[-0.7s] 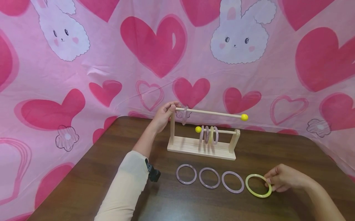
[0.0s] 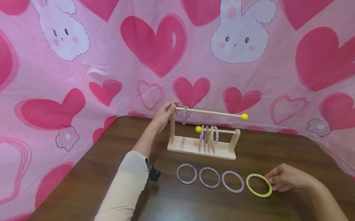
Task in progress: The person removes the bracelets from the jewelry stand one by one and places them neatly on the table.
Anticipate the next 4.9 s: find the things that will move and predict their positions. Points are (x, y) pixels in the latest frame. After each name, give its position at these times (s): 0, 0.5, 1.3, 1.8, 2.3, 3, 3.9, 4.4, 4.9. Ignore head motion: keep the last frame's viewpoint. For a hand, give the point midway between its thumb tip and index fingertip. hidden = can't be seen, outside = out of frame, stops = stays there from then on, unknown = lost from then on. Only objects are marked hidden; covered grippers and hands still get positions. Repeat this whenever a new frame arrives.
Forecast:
right hand: (271, 183) (271, 179) (264, 159) (262, 146) (259, 138) (250, 131) (227, 125) (216, 126) (208, 126)

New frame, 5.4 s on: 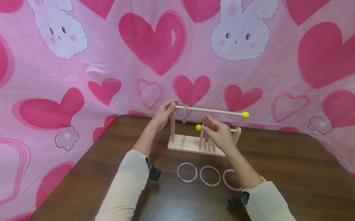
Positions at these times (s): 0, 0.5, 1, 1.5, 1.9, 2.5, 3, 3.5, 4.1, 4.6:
translucent lilac bangle: (185, 114) (185, 114) (185, 114) (185, 114) (185, 113) (187, 113) (189, 112) (192, 113) (199, 114) (205, 115)
right hand: (203, 121) (197, 116) (191, 117) (182, 117) (182, 116) (186, 116) (187, 115) (190, 116) (196, 116) (202, 117)

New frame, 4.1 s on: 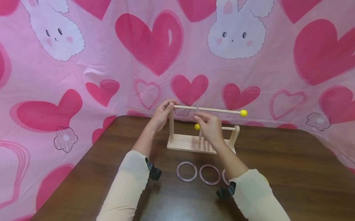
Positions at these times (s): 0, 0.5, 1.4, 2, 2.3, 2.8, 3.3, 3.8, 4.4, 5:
translucent lilac bangle: (197, 113) (203, 114) (210, 114) (215, 115) (217, 115) (221, 115) (224, 115) (227, 113) (233, 114) (237, 115)
right hand: (194, 115) (200, 116) (207, 117) (213, 116) (216, 116) (219, 116) (222, 116) (226, 115) (232, 116) (238, 117)

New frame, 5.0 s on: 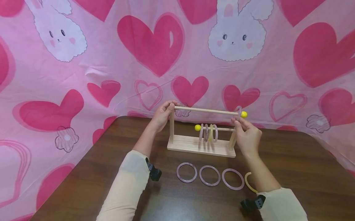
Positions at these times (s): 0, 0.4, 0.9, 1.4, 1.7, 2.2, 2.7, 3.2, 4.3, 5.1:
translucent lilac bangle: (237, 116) (243, 117) (247, 120) (251, 122) (253, 123) (256, 129) (258, 137) (272, 144) (277, 159) (287, 175)
right hand: (238, 119) (244, 119) (250, 120) (253, 123) (262, 126) (267, 132) (270, 138) (283, 144) (290, 159) (299, 176)

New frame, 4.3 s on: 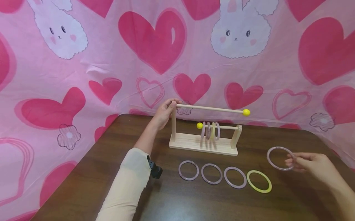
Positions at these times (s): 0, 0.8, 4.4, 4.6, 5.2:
translucent lilac bangle: (281, 158) (290, 174) (287, 185) stops
right hand: (293, 158) (302, 176) unknown

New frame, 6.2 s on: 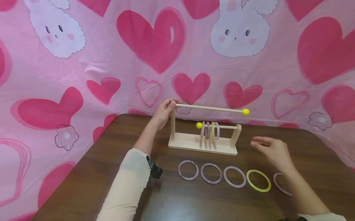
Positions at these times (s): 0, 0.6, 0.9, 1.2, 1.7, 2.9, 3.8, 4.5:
right hand: (254, 142) (232, 139) (225, 136) (219, 136) (207, 136) (201, 136) stops

